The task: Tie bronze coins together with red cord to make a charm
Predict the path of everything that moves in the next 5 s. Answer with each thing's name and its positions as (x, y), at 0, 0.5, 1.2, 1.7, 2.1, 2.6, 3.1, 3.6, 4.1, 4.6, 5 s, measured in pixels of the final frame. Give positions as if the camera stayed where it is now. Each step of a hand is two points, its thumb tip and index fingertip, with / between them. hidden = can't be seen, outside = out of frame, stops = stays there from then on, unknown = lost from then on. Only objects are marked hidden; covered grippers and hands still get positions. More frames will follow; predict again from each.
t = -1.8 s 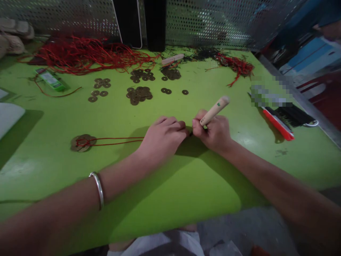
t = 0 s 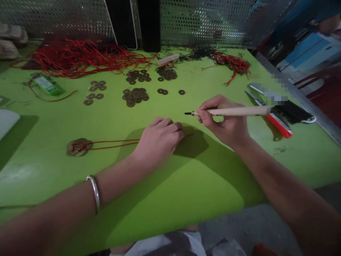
wooden-handled carving knife: (229, 112) (234, 114) (221, 111) (221, 111) (221, 112) (215, 107) (217, 109) (219, 113) (222, 112) (219, 110) (218, 111)
bronze coin charm on red cord: (79, 147) (83, 145) (87, 144) (85, 144) (85, 145) stops
right hand: (199, 115)/(199, 116) (201, 128)/(202, 124) (189, 131)/(197, 130) (188, 128)/(197, 129) (188, 131)/(196, 131) (185, 127)/(194, 128) (186, 129)/(195, 129) (187, 131)/(197, 132) (188, 129)/(197, 130) stops

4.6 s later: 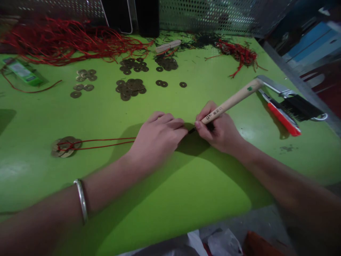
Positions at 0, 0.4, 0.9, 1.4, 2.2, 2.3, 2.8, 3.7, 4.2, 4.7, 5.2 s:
wooden-handled carving knife: (227, 105) (226, 106) (224, 105) (221, 105) (221, 105) (222, 104) (223, 104) (221, 102) (221, 102) (223, 102) (223, 103)

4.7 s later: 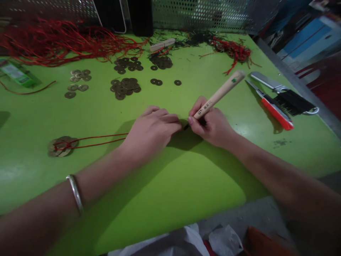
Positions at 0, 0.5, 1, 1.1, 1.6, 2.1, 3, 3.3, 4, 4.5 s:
wooden-handled carving knife: (215, 99) (215, 99) (212, 99) (211, 98) (211, 97) (218, 100) (231, 112) (218, 134) (214, 138) (232, 99)
bronze coin charm on red cord: (63, 146) (63, 146) (62, 147) (63, 147) (63, 147) (63, 147) (68, 142) (69, 141) stops
left hand: (177, 129)/(183, 131) (177, 129)/(183, 131) (177, 129)/(183, 131) (176, 129)/(183, 131) (177, 129)/(182, 132) (178, 131)/(183, 132) (174, 127)/(175, 125) (175, 125)/(174, 126) (172, 133)/(179, 132) (174, 134)/(181, 132)
right hand: (183, 120)/(192, 121) (185, 121)/(191, 121) (185, 121)/(190, 120) (184, 121)/(190, 121) (185, 121)/(191, 121) (185, 120)/(194, 121) (193, 117)/(190, 117) (190, 129)/(188, 126) (190, 128)/(187, 126) (186, 125)/(192, 123)

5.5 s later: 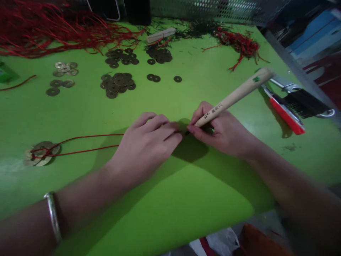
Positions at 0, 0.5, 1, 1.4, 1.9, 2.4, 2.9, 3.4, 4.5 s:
wooden-handled carving knife: (228, 102) (228, 106) (227, 108) (228, 106) (227, 107) (226, 107) (224, 108) (222, 104) (226, 105)
bronze coin charm on red cord: (43, 154) (40, 155) (36, 157) (36, 157) (36, 156) (37, 155) (35, 156) stops

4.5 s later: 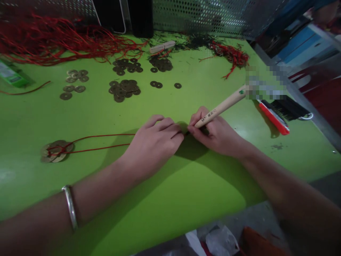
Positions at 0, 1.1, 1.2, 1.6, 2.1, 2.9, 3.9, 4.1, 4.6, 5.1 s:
wooden-handled carving knife: (220, 108) (218, 108) (218, 109) (217, 110) (237, 116) (211, 137) (239, 110) (236, 116) (232, 124) (236, 127)
bronze coin charm on red cord: (58, 151) (57, 151) (59, 152) (56, 151) (57, 151) (57, 149) (64, 146) (65, 145) (65, 144) (68, 142)
left hand: (177, 139)/(181, 138) (175, 140)/(182, 137) (176, 140)/(182, 138) (175, 140)/(182, 138) (174, 139)/(181, 137) (176, 136)/(181, 135) (172, 161)/(179, 147) (175, 160)/(175, 148) (171, 165)/(178, 151) (168, 159)/(176, 151)
right hand: (187, 130)/(193, 131) (186, 131)/(191, 130) (187, 131)/(192, 130) (187, 131)/(192, 131) (197, 120)/(194, 119) (194, 137)/(198, 134) (197, 130)/(202, 126) (192, 135)/(199, 131) (190, 140)/(199, 141) (186, 140)/(195, 143)

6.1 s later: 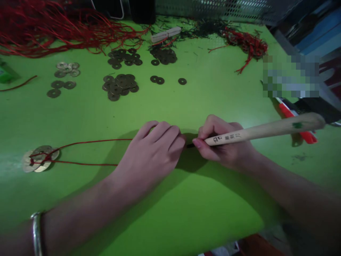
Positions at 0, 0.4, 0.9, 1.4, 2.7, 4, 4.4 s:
wooden-handled carving knife: (255, 132) (251, 125) (254, 129) (249, 122) (246, 124) (228, 109) (233, 112)
bronze coin charm on red cord: (41, 159) (47, 157) (48, 156) (47, 157) (38, 162) stops
left hand: (174, 144)/(180, 140) (168, 144)/(179, 147) (171, 145)/(178, 145) (172, 147)/(178, 148) (173, 148)/(180, 149) stops
right hand: (191, 147)/(203, 149) (191, 143)/(205, 145) (192, 144)/(205, 145) (188, 144)/(199, 145) (187, 143)/(199, 143) (185, 138)/(196, 140) (186, 138)/(197, 139)

